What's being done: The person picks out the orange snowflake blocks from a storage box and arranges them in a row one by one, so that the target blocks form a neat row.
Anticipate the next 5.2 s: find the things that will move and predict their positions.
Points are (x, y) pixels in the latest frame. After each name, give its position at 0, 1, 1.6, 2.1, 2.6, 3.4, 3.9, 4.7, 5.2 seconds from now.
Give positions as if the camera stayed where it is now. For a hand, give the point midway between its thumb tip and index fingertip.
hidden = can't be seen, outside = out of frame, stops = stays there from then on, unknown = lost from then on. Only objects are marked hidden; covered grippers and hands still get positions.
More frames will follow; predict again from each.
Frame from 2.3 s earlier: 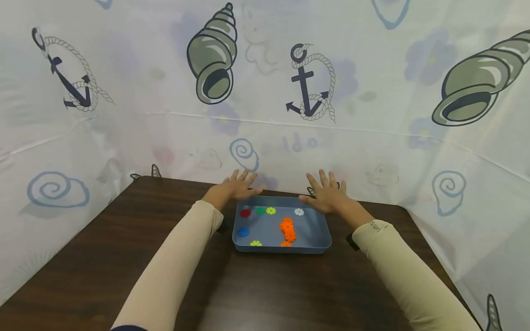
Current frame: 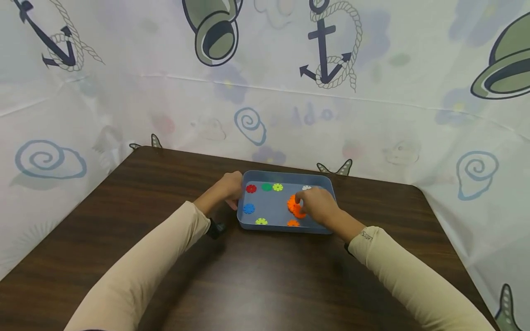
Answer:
orange snowflake block: (297, 210) (294, 202) (255, 263) (259, 261) stops
orange snowflake block: hidden (300, 211) (300, 211) (300, 211) (299, 210) (298, 209) (280, 256) (282, 266) (282, 266)
right hand: (291, 208) (289, 204) (250, 256) (253, 255) (266, 227) (293, 211) (276, 252) (284, 210) (282, 202)

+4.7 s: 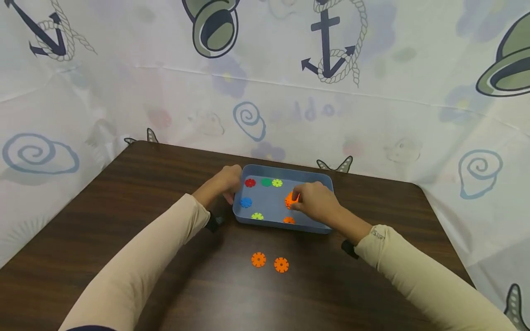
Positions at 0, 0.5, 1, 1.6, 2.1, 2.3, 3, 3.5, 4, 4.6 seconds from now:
orange snowflake block: (291, 198) (292, 197) (296, 215) (303, 264) stops
orange snowflake block: (289, 221) (289, 221) (289, 221) (289, 221) (289, 221) (289, 221) (289, 220) (304, 213) (319, 251) (321, 265)
right hand: (284, 208) (282, 200) (290, 214) (297, 260) (296, 252) (291, 222) (282, 220) (297, 211) (314, 246) (313, 260)

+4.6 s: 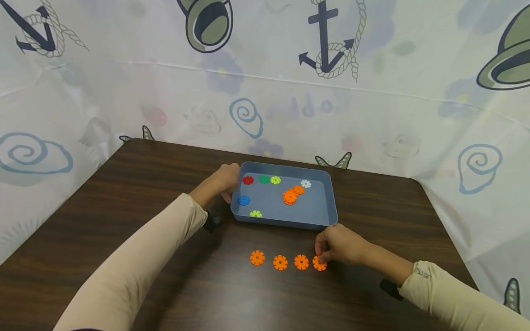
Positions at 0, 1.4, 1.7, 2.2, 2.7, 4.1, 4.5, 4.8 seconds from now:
orange snowflake block: hidden (290, 198) (295, 197) (311, 208) (321, 221) (338, 264) stops
right hand: (312, 258) (287, 199) (292, 201) (308, 209) (318, 221) (325, 245) (288, 196) (279, 195)

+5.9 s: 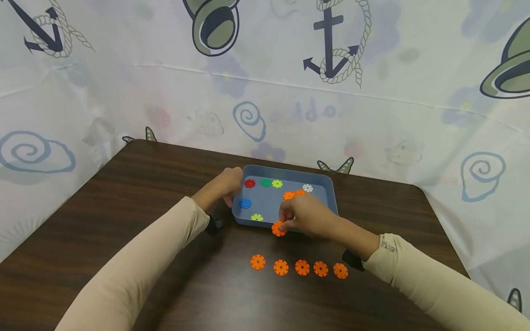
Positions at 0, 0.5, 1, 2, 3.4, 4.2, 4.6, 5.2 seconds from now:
orange snowflake block: (279, 229) (260, 272) (255, 288) stops
orange snowflake block: hidden (290, 196) (290, 196) (287, 195) (280, 291) (285, 295) stops
right hand: (275, 228) (256, 269) (251, 283) (278, 196) (275, 287) (280, 256) (284, 203) (294, 209)

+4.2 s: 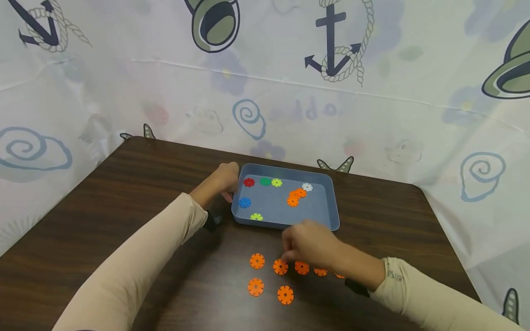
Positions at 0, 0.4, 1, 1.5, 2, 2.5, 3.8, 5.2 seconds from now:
orange snowflake block: (292, 201) (292, 200) (299, 208) (305, 236) (309, 292) (307, 297) stops
orange snowflake block: (296, 195) (296, 195) (296, 195) (296, 195) (296, 195) (296, 195) (308, 203) (329, 296)
right hand: (280, 256) (284, 203) (294, 209) (302, 237) (306, 288) (304, 274) (304, 204) (325, 290)

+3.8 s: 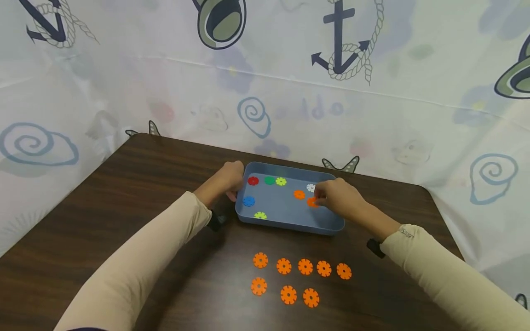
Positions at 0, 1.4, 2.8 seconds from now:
orange snowflake block: (313, 202) (333, 297) (333, 297)
right hand: (309, 203) (329, 291) (305, 199)

